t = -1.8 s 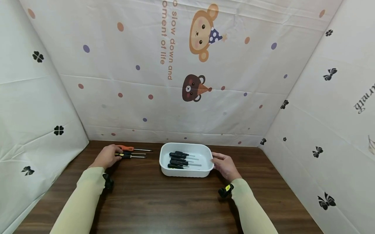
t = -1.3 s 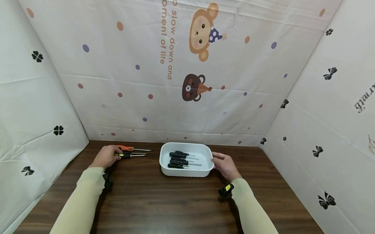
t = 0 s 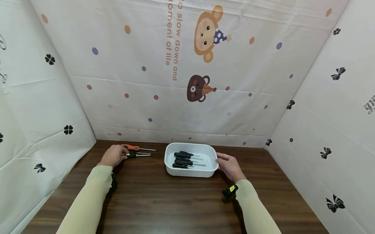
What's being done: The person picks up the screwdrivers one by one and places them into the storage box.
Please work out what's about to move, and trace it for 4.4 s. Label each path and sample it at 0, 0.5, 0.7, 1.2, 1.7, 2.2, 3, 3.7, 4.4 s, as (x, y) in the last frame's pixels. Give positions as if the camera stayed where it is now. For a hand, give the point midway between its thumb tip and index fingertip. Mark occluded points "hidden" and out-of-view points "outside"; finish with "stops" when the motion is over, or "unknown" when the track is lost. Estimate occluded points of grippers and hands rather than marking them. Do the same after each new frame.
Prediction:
black and yellow screwdriver: (134, 155) (134, 155) (134, 156) (135, 158) (136, 158) (139, 153) (150, 146) (166, 147) (180, 152)
left hand: (126, 157) (126, 157) (126, 158) (127, 160) (128, 159) (132, 155) (143, 148) (160, 148) (173, 152)

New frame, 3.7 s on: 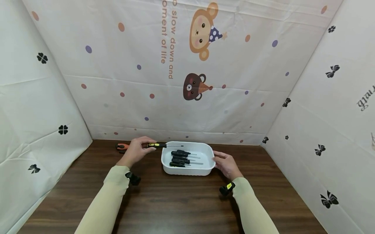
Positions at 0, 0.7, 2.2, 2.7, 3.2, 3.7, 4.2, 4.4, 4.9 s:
black and yellow screwdriver: (163, 146) (176, 150) (185, 156) stops
left hand: (156, 147) (170, 151) (179, 156) (179, 157) (178, 153) (170, 147) (152, 144) (146, 145) (136, 148)

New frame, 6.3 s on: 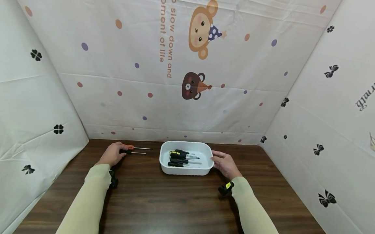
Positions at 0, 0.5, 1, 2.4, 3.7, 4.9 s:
slim black screwdriver: (129, 152) (129, 153) (131, 156) (142, 148) (165, 151) (175, 151)
left hand: (126, 154) (125, 156) (126, 158) (137, 151) (160, 152) (173, 152)

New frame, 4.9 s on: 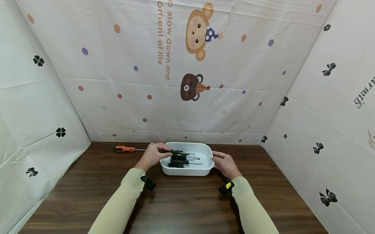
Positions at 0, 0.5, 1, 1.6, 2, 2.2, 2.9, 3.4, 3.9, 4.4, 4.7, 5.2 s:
slim black screwdriver: (175, 152) (180, 155) (182, 158) (183, 161) stops
left hand: (172, 153) (177, 156) (179, 160) (178, 164) (177, 164) (177, 163) (176, 161) (170, 153) (158, 145) (145, 144) (138, 144) (130, 146)

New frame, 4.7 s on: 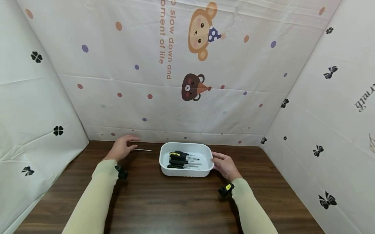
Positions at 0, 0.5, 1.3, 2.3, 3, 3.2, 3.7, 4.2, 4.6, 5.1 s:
orange-handled screwdriver: (135, 150) (131, 149) (131, 149) (133, 150) (135, 150) (136, 150) (138, 146) (145, 144) (155, 145) (166, 149)
left hand: (137, 144) (130, 146) (125, 149) (123, 152) (125, 152) (126, 152) (127, 148) (134, 146) (144, 146) (156, 149)

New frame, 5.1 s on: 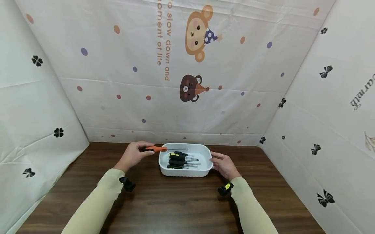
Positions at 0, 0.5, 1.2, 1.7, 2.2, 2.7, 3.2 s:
orange-handled screwdriver: (164, 149) (172, 152) (178, 157) (183, 160) (184, 163) (185, 165) (185, 166)
left hand: (155, 150) (161, 154) (169, 156) (174, 160) (177, 164) (177, 168) (177, 168)

